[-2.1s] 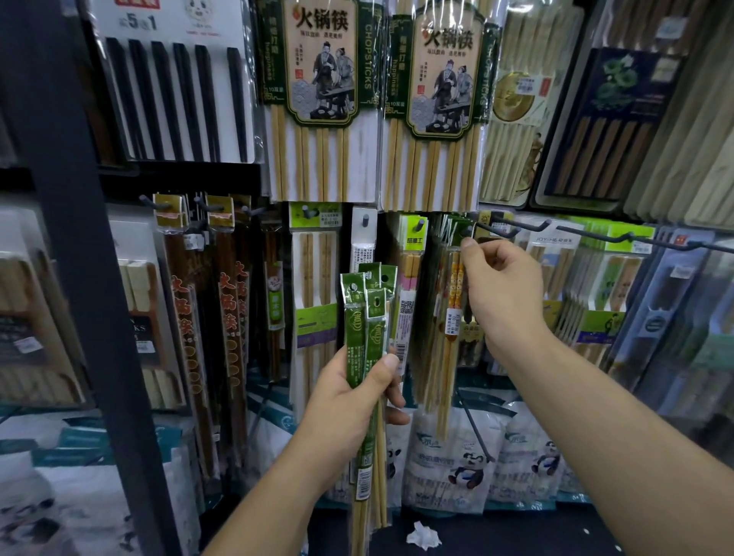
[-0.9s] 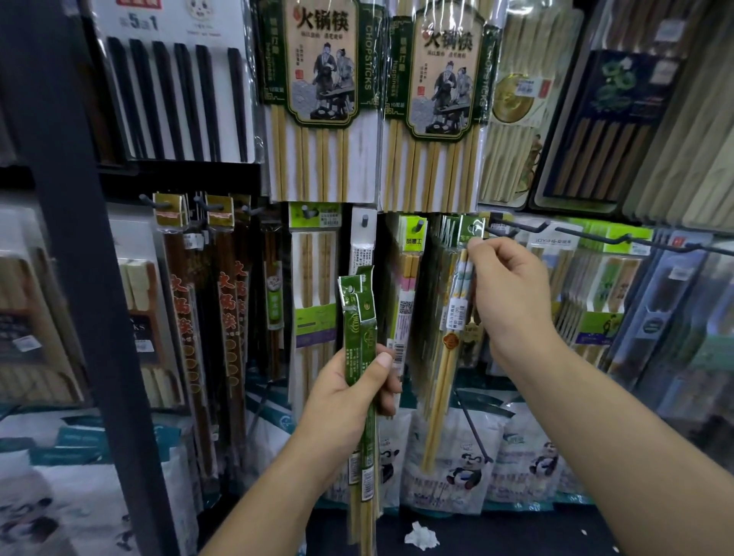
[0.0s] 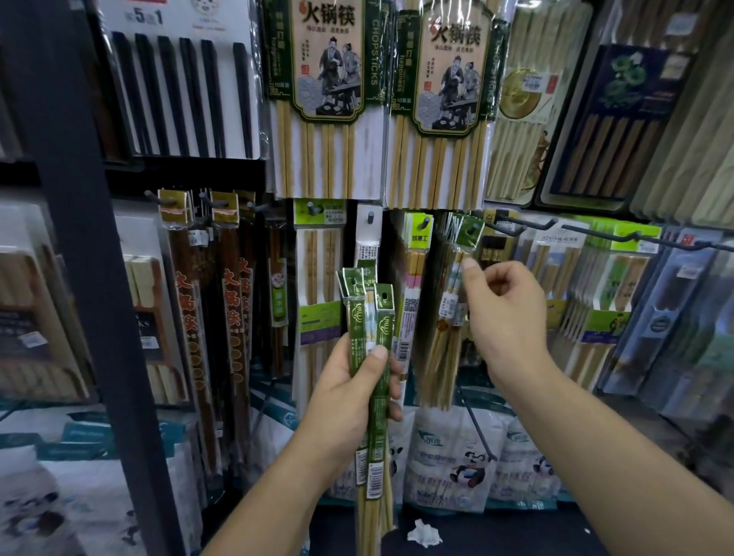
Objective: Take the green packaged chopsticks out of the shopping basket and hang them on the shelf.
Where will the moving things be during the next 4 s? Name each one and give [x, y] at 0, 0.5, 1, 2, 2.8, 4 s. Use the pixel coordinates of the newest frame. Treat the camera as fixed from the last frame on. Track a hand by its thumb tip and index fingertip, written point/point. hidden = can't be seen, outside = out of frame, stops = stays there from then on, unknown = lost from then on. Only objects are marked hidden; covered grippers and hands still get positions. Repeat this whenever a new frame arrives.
green chopstick pack: [377, 418] [387, 422] [440, 347] [458, 334] [445, 333] hidden
green chopstick pack with blue bands: [375, 395] [388, 395] [379, 401] [383, 403] [390, 402] [468, 361]
left hand: [383, 349]/[391, 344] [396, 353]/[406, 341] [384, 352]/[391, 356] [391, 355]/[394, 354] [404, 358]/[406, 351] [399, 364]/[405, 359]
right hand: [468, 256]/[471, 285] [414, 300]/[412, 315] [483, 235]/[468, 264] [483, 226]/[482, 262] [444, 267]/[443, 283] [484, 251]/[485, 271]

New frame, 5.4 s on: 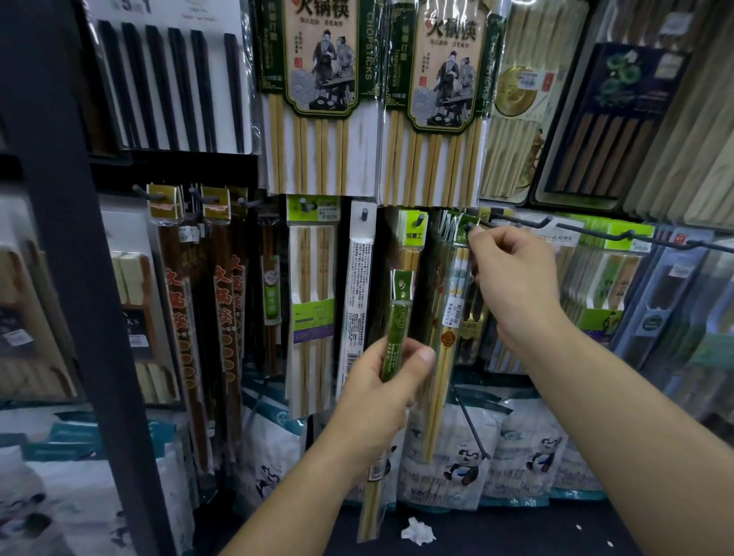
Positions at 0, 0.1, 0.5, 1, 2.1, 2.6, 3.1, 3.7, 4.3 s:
green chopstick pack: [384, 404] [385, 404] [399, 405] [444, 354] [451, 346] [454, 329] hidden hidden hidden
green chopstick pack with red label: hidden hidden [388, 399] [406, 385] [410, 388] [400, 367] [456, 344] [467, 346] [459, 324]
left hand: [429, 350]/[431, 354] [399, 335]/[419, 345] [415, 340]/[424, 339] [428, 348]/[443, 350] [449, 359]/[445, 362] [406, 317]/[430, 328] [458, 290]/[473, 297] [464, 284]/[468, 289] [477, 258]/[458, 254]
right hand: [475, 227]/[476, 257] [476, 226]/[476, 255] [423, 274]/[425, 281] [476, 235]/[462, 259] [479, 217]/[472, 246] [475, 248]/[467, 277] [480, 228]/[469, 259] [478, 219]/[475, 254] [473, 259]/[470, 236]

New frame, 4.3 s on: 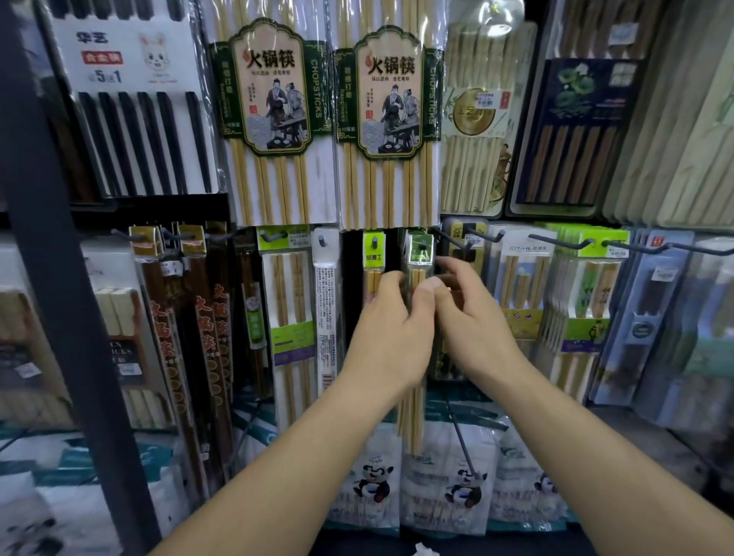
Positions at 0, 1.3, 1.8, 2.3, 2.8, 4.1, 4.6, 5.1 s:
green chopstick pack with red label: [416, 342] hidden [408, 315] [406, 311] [405, 312] hidden hidden hidden

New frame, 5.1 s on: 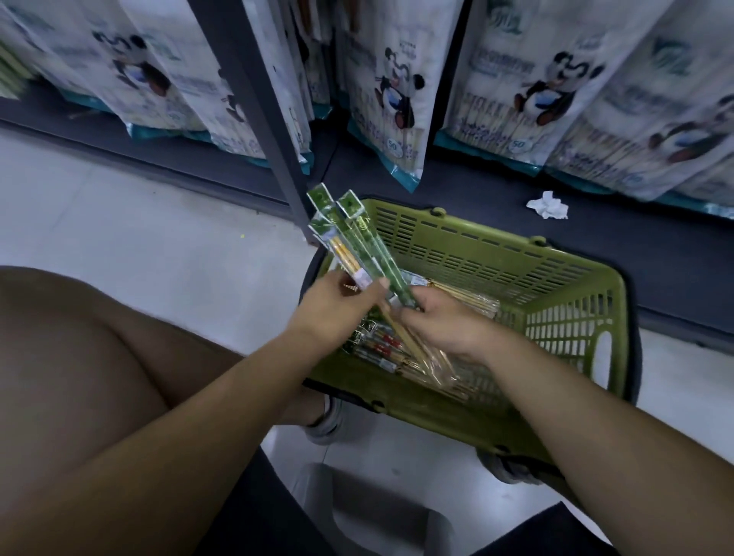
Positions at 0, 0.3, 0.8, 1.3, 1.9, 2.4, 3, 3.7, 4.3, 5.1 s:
bunch of green chopstick packs: [378, 281] [344, 264] [322, 274] [323, 277] [342, 288] [327, 284] [328, 285] [382, 280] [527, 108] hidden
green chopstick pack with red label: hidden hidden hidden hidden [370, 277] [335, 287] [336, 283] [388, 286] [531, 152] hidden
left hand: [383, 276]/[368, 285] [344, 252]/[358, 258] [347, 259]/[336, 265] [343, 261]/[337, 265] [373, 251]/[375, 262] [350, 248]/[341, 265] [358, 254]/[342, 268] [408, 252]/[395, 255] [640, 57]/[616, 49] unknown
right hand: [384, 306]/[386, 315] [364, 311]/[365, 321] [404, 371]/[407, 356] [409, 379]/[408, 365] [358, 273]/[356, 277] [400, 347]/[396, 342] [412, 386]/[410, 387] [405, 270]/[404, 290] outside unknown

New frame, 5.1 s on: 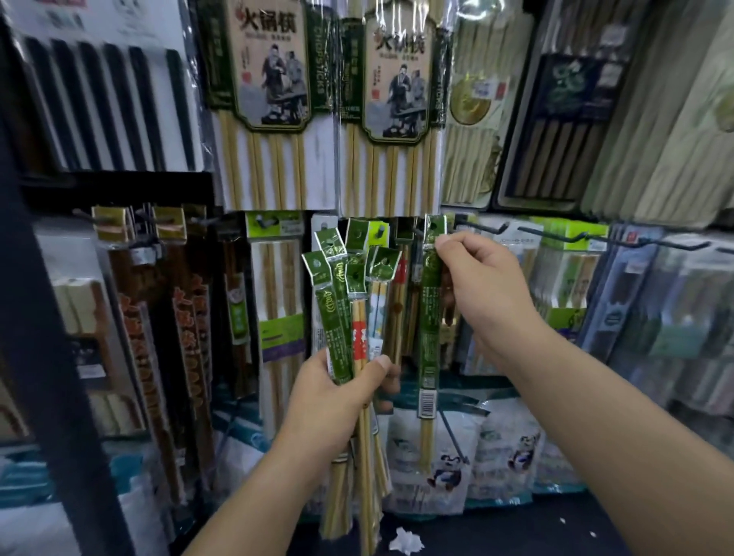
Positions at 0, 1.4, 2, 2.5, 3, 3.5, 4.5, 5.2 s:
green chopstick pack: [430, 344] [401, 320] [401, 320] [401, 320] [401, 320] hidden hidden hidden
green chopstick pack with blue bands: [376, 367] [377, 370] [412, 349] [435, 346] [414, 330] [408, 331] hidden hidden
green chopstick pack: hidden hidden hidden [359, 386] [357, 386] [369, 379] [418, 354] [406, 325]
green chopstick pack: hidden hidden hidden hidden hidden [360, 357] [354, 374] [378, 370]
green chopstick pack with red label: [362, 395] [364, 399] [368, 404] [360, 403] [356, 401] [351, 399] [342, 406] [358, 410]
left hand: [380, 360]/[380, 361] [387, 360]/[381, 355] [391, 359]/[380, 354] [378, 356]/[373, 355] [371, 353]/[365, 357] [369, 351]/[372, 346] [364, 361]/[366, 372] [379, 370]/[381, 357]
right hand: [440, 236]/[437, 270] [422, 260]/[409, 280] [426, 248]/[413, 268] [439, 237]/[433, 269] [428, 241]/[424, 271] [401, 274]/[392, 295] [433, 240]/[441, 277] [399, 252]/[398, 280]

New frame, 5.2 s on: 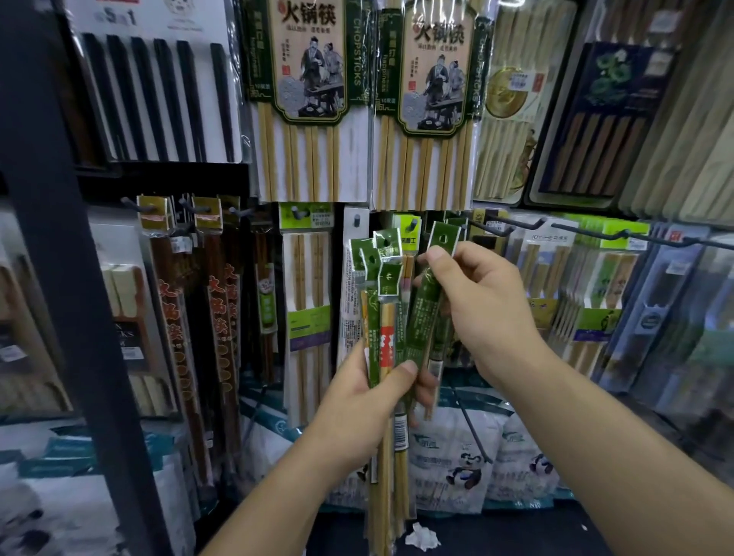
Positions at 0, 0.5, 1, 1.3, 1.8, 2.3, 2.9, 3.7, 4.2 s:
bunch of green chopstick packs: [383, 390] [384, 386] [369, 384] [371, 384] [370, 390] [367, 391] [363, 391] [375, 397] [364, 393]
green chopstick pack: [413, 361] [429, 340] [457, 350] [454, 347] [439, 322] [439, 322] [439, 322] hidden hidden
green chopstick pack: hidden hidden [383, 361] [385, 361] [400, 364] [422, 368] [462, 344] [436, 324] [436, 324]
green chopstick pack with red label: [387, 401] [385, 400] [372, 395] [375, 395] [384, 395] [385, 393] [371, 391] [400, 395] [456, 347]
left hand: [408, 363]/[410, 350] [407, 356]/[412, 348] [397, 351]/[395, 353] [399, 353]/[399, 349] [416, 363]/[403, 340] [407, 354]/[408, 350] [402, 340]/[397, 352] [408, 350]/[409, 335] [380, 338]/[396, 349]
right hand: [432, 245]/[429, 274] [455, 236]/[443, 263] [469, 237]/[472, 277] [468, 232]/[477, 273] [431, 267]/[429, 286] [442, 258]/[440, 283] [469, 229]/[454, 264] [410, 282]/[403, 300] [466, 230]/[456, 257]

